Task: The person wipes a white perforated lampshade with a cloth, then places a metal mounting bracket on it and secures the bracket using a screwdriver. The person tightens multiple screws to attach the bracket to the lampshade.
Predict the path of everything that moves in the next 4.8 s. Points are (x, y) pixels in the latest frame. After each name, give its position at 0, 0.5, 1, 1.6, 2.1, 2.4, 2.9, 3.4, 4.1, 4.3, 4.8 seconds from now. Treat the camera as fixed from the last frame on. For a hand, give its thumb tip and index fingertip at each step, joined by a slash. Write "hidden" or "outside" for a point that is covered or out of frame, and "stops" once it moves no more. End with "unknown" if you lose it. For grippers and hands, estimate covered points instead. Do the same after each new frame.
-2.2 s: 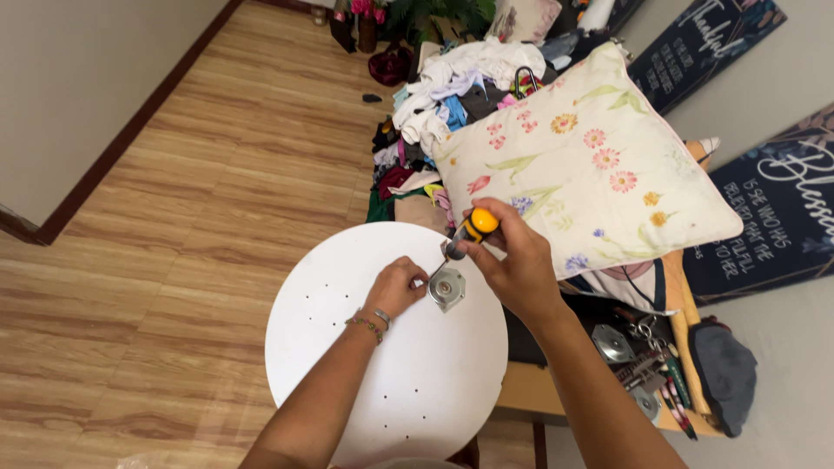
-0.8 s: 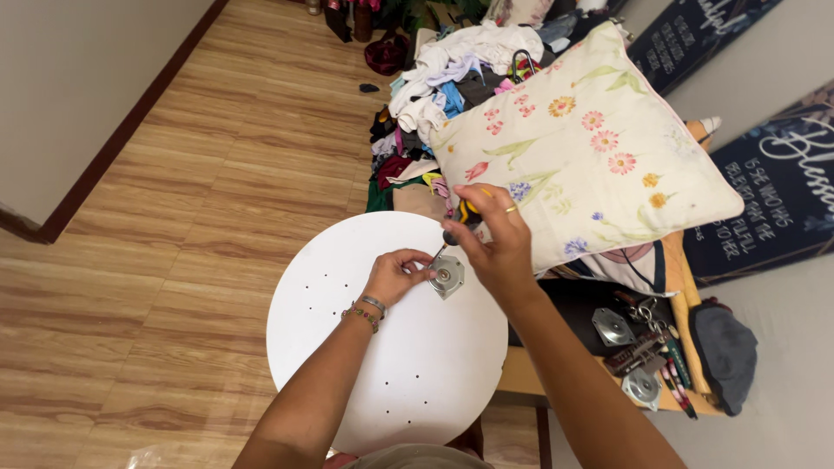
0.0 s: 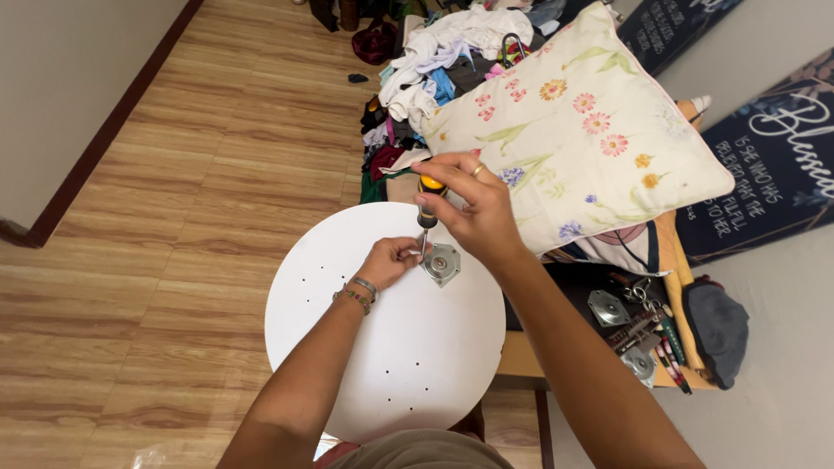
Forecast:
yellow and black screwdriver: (429, 208) (437, 199) (440, 196) (439, 196) (442, 202) (449, 198) (438, 194) (443, 199) (443, 200) (442, 201) (435, 202)
left hand: (421, 260)/(431, 249) (427, 251)/(429, 245) (428, 247)/(428, 240) (430, 242)/(436, 239) (437, 240)/(443, 239) (437, 237)/(440, 233) (433, 234)/(438, 232) (435, 232)/(441, 230) (432, 238)/(435, 233) stops
right hand: (419, 200)/(417, 167) (423, 189)/(427, 153) (431, 178)/(440, 137) (435, 182)/(431, 149) (442, 194)/(434, 160) (440, 193)/(443, 151) (445, 187)/(443, 133) (442, 188)/(437, 156) (432, 185)/(454, 159) (439, 184)/(433, 159) (433, 195)/(426, 162)

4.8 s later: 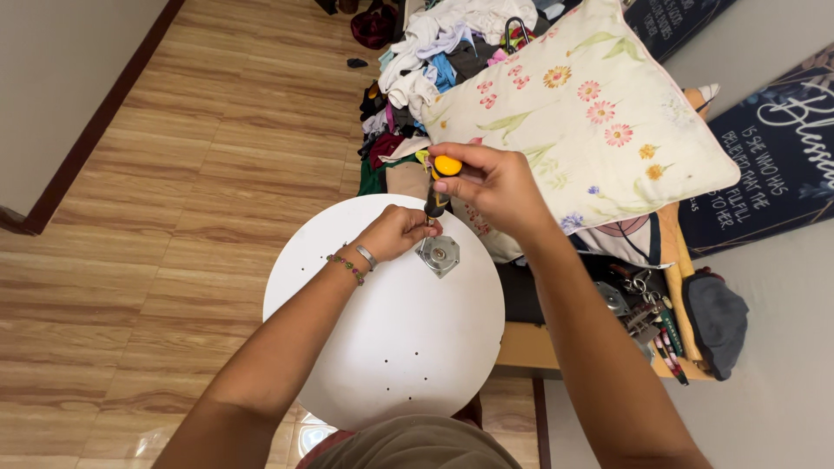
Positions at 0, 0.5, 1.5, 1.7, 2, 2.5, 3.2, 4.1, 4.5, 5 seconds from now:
yellow and black screwdriver: (438, 194) (444, 203) (616, 204) (653, 216) (695, 246) (703, 261) (603, 218) (577, 217) (556, 217) (544, 222)
left hand: (434, 231)/(437, 230) (432, 236)/(439, 235) (427, 233)/(430, 235) (482, 267)/(490, 262) (541, 342)/(547, 341) (542, 349)/(544, 349) (450, 262)/(455, 254) (449, 273)/(458, 269) (455, 268)/(458, 260) (459, 275)/(460, 268)
right hand: (436, 186)/(430, 152) (440, 194)/(445, 162) (655, 193)/(683, 158) (701, 202)/(735, 171) (741, 236)/(779, 206) (745, 254)/(783, 222) (635, 206)/(659, 172) (604, 202)/(623, 169) (575, 205)/(591, 172) (563, 211)/(577, 179)

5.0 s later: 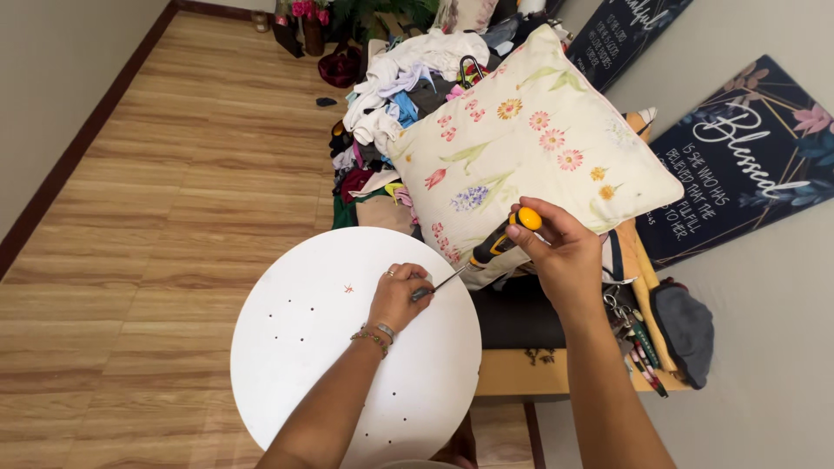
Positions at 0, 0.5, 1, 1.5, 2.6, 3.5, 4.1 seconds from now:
yellow and black screwdriver: (495, 244) (467, 261) (469, 251) (454, 243) (458, 241) (456, 245) (466, 243)
left hand: (428, 300)/(428, 292) (427, 296)/(428, 290) (430, 300)/(429, 285) (426, 290)/(430, 284) (433, 286)/(436, 278) (446, 280)/(438, 275) (450, 274)/(438, 267)
right hand: (511, 232)/(520, 202) (483, 266)/(471, 236) (468, 243)/(480, 215) (457, 242)/(458, 209) (449, 223)/(457, 198) (441, 239)/(465, 206) (449, 230)/(487, 207)

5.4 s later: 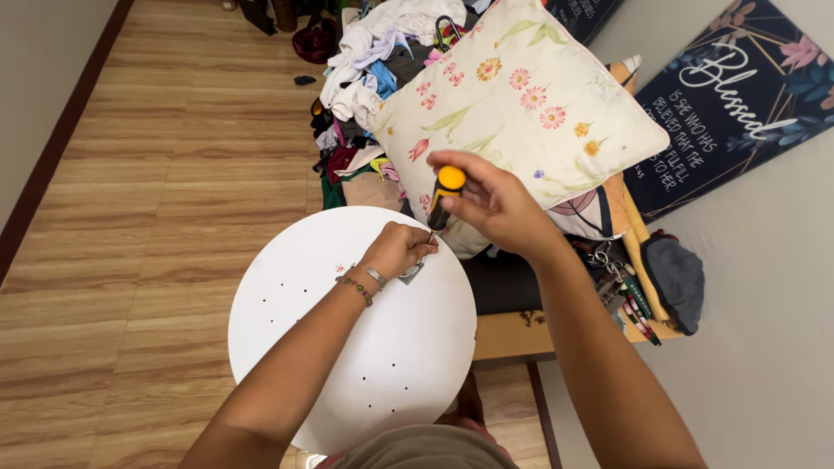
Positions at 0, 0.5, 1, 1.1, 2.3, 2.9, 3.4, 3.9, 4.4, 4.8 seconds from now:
yellow and black screwdriver: (442, 208) (437, 205) (439, 202) (439, 203) (433, 208) (442, 210) (441, 210) (458, 233) (614, 196) (654, 228)
left hand: (436, 249)/(435, 244) (431, 249)/(430, 243) (435, 244)/(426, 235) (435, 243)/(428, 234) (430, 245)/(430, 242) (431, 247)/(432, 244) (430, 247)/(433, 246) (406, 264)/(411, 261) (463, 284)/(466, 281) (517, 323)/(524, 323)
right hand: (443, 203)/(437, 164) (437, 204)/(434, 159) (432, 191)/(437, 161) (429, 189)/(441, 159) (426, 204)/(436, 167) (435, 212)/(433, 172) (426, 201)/(435, 172) (451, 237)/(452, 210) (627, 182)/(673, 143) (675, 216)/(721, 185)

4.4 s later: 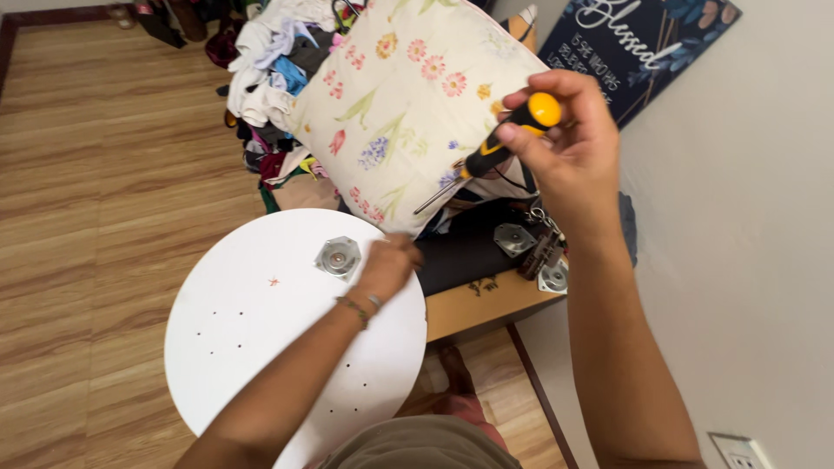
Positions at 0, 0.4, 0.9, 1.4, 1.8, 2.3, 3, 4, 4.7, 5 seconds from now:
yellow and black screwdriver: (495, 149) (546, 171) (523, 161) (392, 175) (387, 170) (375, 169) (356, 172) (338, 178) (317, 190) (310, 184)
left hand: (413, 264)/(416, 260) (474, 288)/(482, 286) (453, 274)/(448, 268) (327, 238)/(331, 229) (328, 240)/(334, 231) (330, 239)/(334, 231) (331, 243)/(330, 219) (336, 240)/(338, 229) (334, 240)/(338, 231) (326, 237)/(338, 230)
right hand: (503, 132)/(533, 85) (560, 155)/(593, 115) (539, 145)/(573, 103) (397, 158)/(411, 107) (392, 155)/(403, 108) (381, 151)/(390, 109) (354, 162)/(356, 129) (336, 171)/(333, 140) (323, 192)/(304, 166) (318, 185)/(289, 160)

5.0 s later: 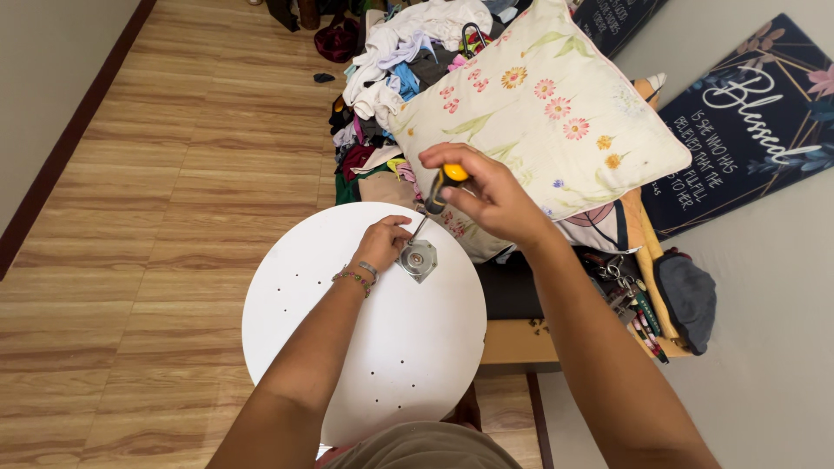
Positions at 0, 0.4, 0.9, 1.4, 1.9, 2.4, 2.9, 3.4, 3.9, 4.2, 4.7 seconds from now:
yellow and black screwdriver: (438, 194) (437, 188) (434, 182) (436, 183) (436, 180) (433, 185) (436, 185) (440, 179) (431, 184) (438, 183) (444, 177)
left hand: (398, 241)/(410, 237) (399, 240)/(413, 231) (400, 235)/(414, 230) (401, 236)/(415, 231) (403, 236)/(416, 230) (404, 237)/(417, 232) (407, 245)/(417, 230) (416, 242)/(416, 232) (421, 231)/(423, 227) (430, 226)/(426, 216) (430, 206)/(430, 201)
right hand: (444, 197)/(429, 167) (440, 179)/(436, 141) (441, 165)/(445, 134) (429, 168)/(439, 140) (441, 164)/(441, 131) (429, 164)/(431, 138) (428, 171)/(437, 139) (430, 160)/(440, 128) (420, 163)/(424, 131) (426, 167)/(440, 147) (431, 165)/(457, 144)

